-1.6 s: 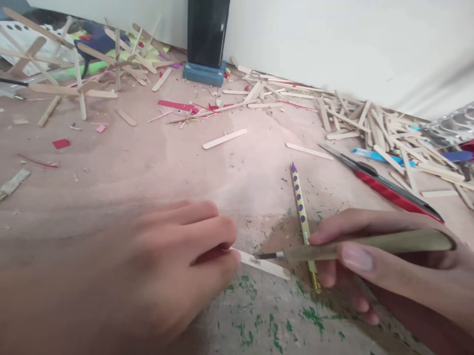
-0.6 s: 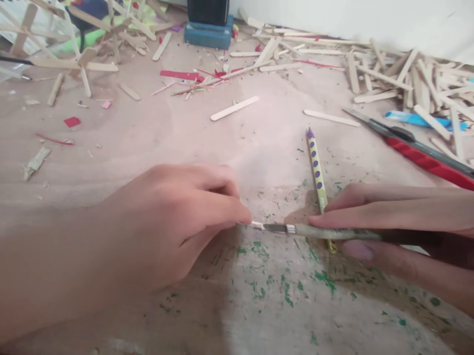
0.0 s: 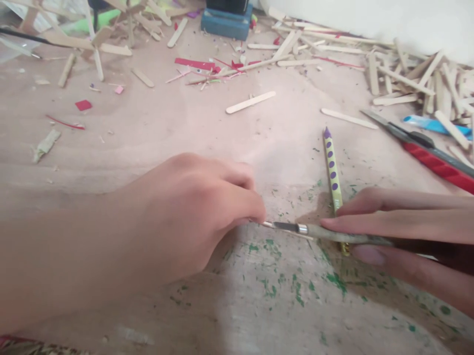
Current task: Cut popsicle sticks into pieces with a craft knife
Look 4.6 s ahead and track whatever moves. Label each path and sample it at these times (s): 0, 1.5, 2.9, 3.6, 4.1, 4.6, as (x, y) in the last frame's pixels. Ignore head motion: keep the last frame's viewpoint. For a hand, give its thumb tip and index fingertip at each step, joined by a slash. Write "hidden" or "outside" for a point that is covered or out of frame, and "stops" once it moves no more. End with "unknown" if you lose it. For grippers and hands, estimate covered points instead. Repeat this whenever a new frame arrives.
craft knife with olive handle: (352, 239) hidden hidden (360, 235) (378, 229) (351, 223)
popsicle stick with pencil mark: (283, 231) (280, 228) (282, 227) (281, 218) (273, 215) (269, 214)
left hand: (238, 198)/(256, 233) (243, 200)/(244, 236) (245, 200)/(244, 237) (234, 198)/(216, 235) (256, 308)/(263, 262) (279, 319)/(266, 249)

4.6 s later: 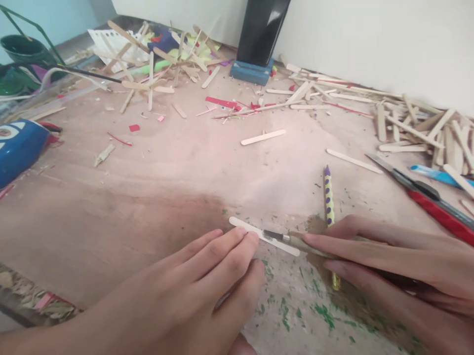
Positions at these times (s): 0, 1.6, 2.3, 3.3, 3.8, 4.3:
craft knife with olive handle: (337, 257) (311, 249) (313, 246) (299, 241) (293, 239) (274, 231)
yellow pencil with purple dots: (331, 225) (331, 225) (331, 225) (331, 225) (331, 225) (275, 195)
left hand: (261, 331)/(259, 269) (256, 321)/(260, 268) (261, 331)/(260, 269) (259, 326)/(259, 269) (257, 321)/(259, 266) (264, 324)/(260, 261)
right hand: (327, 266)/(294, 233) (324, 262)/(282, 233) (330, 258)/(284, 235) unknown

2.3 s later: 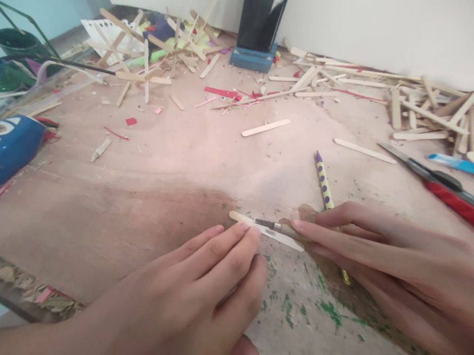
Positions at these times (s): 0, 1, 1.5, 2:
craft knife with olive handle: (320, 242) (305, 236) (298, 234) (278, 226)
yellow pencil with purple dots: (330, 209) (330, 209) (330, 209) (277, 188)
left hand: (263, 330)/(263, 265) (261, 324)/(262, 265) (260, 319)/(262, 262) (267, 323)/(262, 257)

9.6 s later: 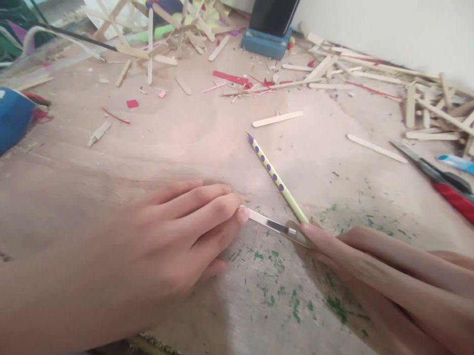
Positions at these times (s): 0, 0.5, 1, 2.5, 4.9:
craft knife with olive handle: hidden hidden (332, 254) (320, 249) (318, 252)
left hand: (228, 257)/(243, 219) (231, 253)/(245, 216) (233, 256)/(243, 216) (230, 254)/(243, 220) (315, 319)/(297, 248)

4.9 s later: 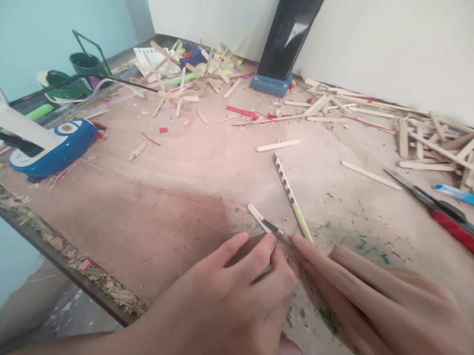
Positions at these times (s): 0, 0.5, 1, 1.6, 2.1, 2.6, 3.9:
left hand: (306, 325)/(292, 259) (297, 317)/(295, 266) (300, 316)/(294, 264) (298, 312)/(295, 260) (298, 315)/(296, 263) stops

